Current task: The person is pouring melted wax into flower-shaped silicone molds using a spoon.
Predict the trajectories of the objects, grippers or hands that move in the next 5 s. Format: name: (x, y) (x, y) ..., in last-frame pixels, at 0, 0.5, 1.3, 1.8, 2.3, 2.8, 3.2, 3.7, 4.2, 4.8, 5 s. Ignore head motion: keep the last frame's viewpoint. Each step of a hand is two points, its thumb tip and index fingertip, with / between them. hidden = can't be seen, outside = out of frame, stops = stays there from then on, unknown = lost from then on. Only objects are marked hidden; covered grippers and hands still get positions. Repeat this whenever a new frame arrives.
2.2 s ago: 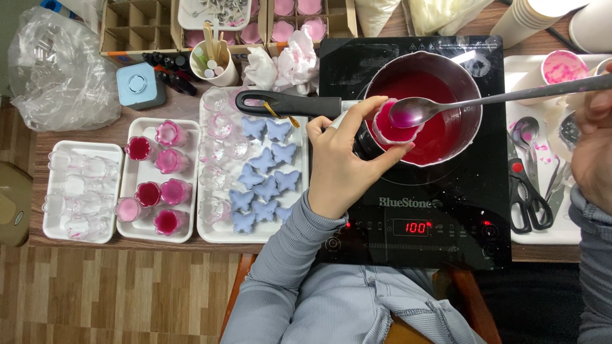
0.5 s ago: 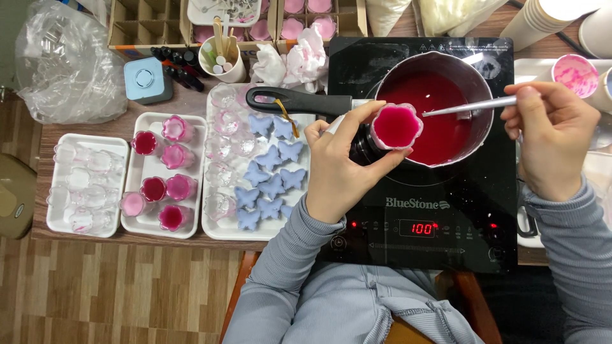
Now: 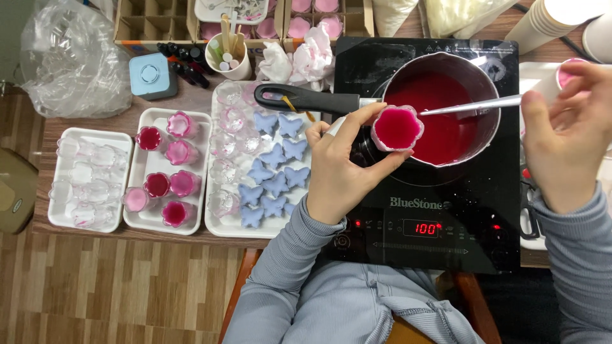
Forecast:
flower-shaped mold with dark red wax: (397, 129) (369, 139) (277, 165) (213, 163) (153, 164) (133, 165) (133, 167) (138, 164) (146, 161) stops
left hand: (407, 158)/(384, 108) (374, 175)/(343, 125) (272, 197)/(229, 163) (204, 200)/(146, 169) (149, 209)/(86, 191) (117, 214)/(64, 201) (103, 222)/(59, 195) (112, 211)/(70, 186) (117, 204)/(76, 180) (118, 202)/(81, 179) (118, 201)/(81, 179)
right hand: (526, 98)/(558, 78) (370, 179)/(399, 94) (244, 206)/(213, 138) (172, 205)/(122, 151) (118, 199)/(69, 155) (101, 197)/(61, 160) (103, 195)/(69, 165) (108, 191)/(80, 163) (116, 184)/(92, 157) (120, 183)/(100, 156) (121, 184)/(100, 157)

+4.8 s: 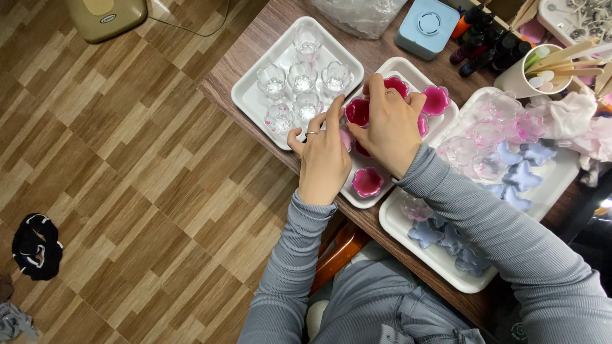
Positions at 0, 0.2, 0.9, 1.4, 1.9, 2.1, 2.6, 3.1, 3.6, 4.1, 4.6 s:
flower-shaped mold with dark red wax: (359, 113) (358, 113) (459, 212) stops
flower-shaped mold with light pink wax: (344, 140) (344, 140) (344, 140) (348, 140) (353, 151) (376, 184) (574, 329) outside outside outside outside
left hand: (337, 139)/(339, 97) (336, 139)/(338, 97) (339, 140)/(333, 104) (356, 159)/(349, 115) (367, 167)/(351, 125) (401, 205)/(381, 158) outside outside outside outside outside
right hand: (348, 122)/(368, 90) (347, 124)/(368, 91) (357, 125)/(377, 94) (424, 163)/(450, 130) (520, 258)/(557, 230) (553, 303)/(586, 276) outside outside outside outside outside

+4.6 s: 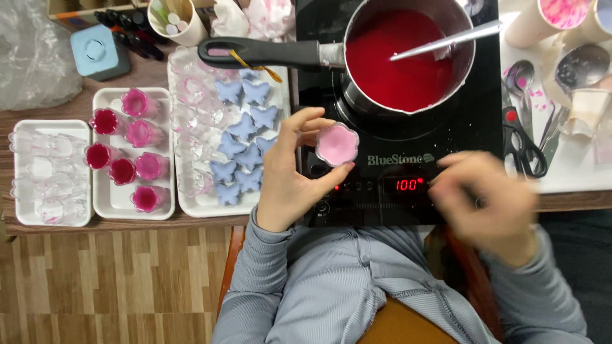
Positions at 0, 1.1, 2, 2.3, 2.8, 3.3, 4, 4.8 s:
long metal spoon: (446, 42) (426, 75) (483, 57) (468, 80) (448, 79) (486, 40) (496, 41) (493, 43)
flower-shaped mold with light pink wax: (337, 145) (345, 140) (343, 135) (340, 134) (340, 130) (364, 91) (390, 59) (391, 65)
left hand: (350, 164)/(319, 107) (354, 161)/(326, 106) (352, 158)/(326, 106) (350, 155)/(325, 105) (350, 151)/(325, 101) (376, 119)/(342, 57) (403, 88)/(371, 14) (402, 95)/(366, 17)
right hand: (438, 179)/(445, 178) (455, 52)/(443, 49) (551, 31)/(531, 44) (515, 45)/(498, 54) (522, 50)/(507, 60) (589, 12)/(575, 29) outside/(585, 32) unknown

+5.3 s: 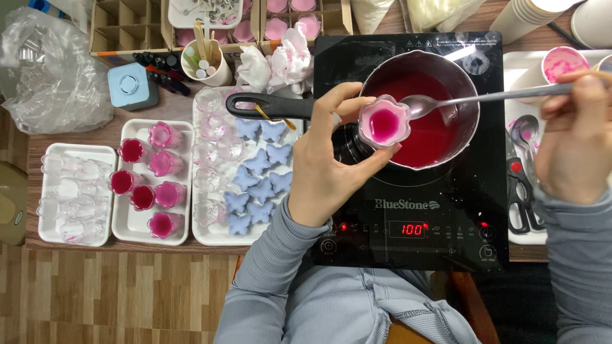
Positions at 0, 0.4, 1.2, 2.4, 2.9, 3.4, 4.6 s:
long metal spoon: (497, 97) (461, 112) (479, 92) (503, 103) hidden hidden (454, 115)
left hand: (395, 146)/(354, 83) (388, 143)/(343, 88) (394, 142)/(348, 85) (405, 147)/(370, 82) (409, 146)/(365, 85) (399, 146)/(358, 83) (388, 139)/(341, 87)
right hand: (586, 96)/(572, 98) (522, 89)/(504, 97) (566, 79)/(555, 91) outside/(587, 136) unknown

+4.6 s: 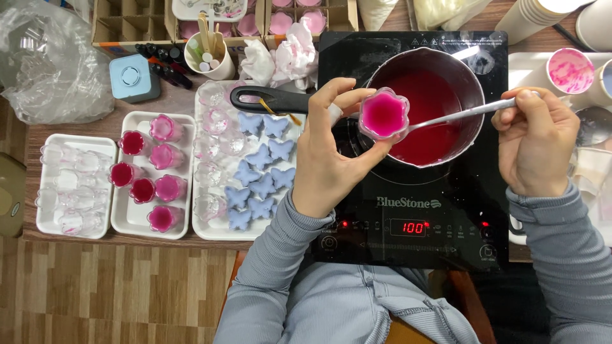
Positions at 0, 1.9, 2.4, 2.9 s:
long metal spoon: (459, 115) hidden (479, 99) (466, 104)
flower-shaped mold with light pink wax: (384, 115) (405, 116) (395, 112) (394, 110)
left hand: (393, 138)/(347, 84) (416, 142)/(378, 80) (406, 138)/(364, 81) (405, 137)/(360, 81)

